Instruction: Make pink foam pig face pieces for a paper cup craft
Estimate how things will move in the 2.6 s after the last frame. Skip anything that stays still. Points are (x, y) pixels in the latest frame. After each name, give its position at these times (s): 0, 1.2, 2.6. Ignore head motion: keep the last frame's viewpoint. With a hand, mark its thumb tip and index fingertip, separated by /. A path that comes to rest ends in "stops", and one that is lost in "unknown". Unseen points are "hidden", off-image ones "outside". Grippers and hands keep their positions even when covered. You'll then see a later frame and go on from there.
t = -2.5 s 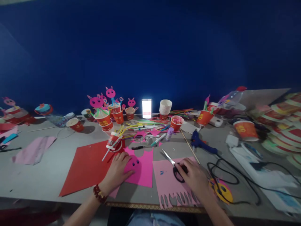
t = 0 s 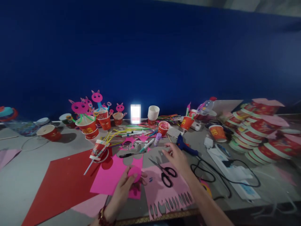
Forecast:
pink foam pig face: (135, 173) hidden (132, 183)
purple glue stick: (158, 139) (146, 192) (148, 180)
purple glue stick cap: (159, 136) (138, 193) (122, 161)
left hand: (137, 172)/(138, 169) (144, 199)/(138, 194) (143, 185)/(141, 171)

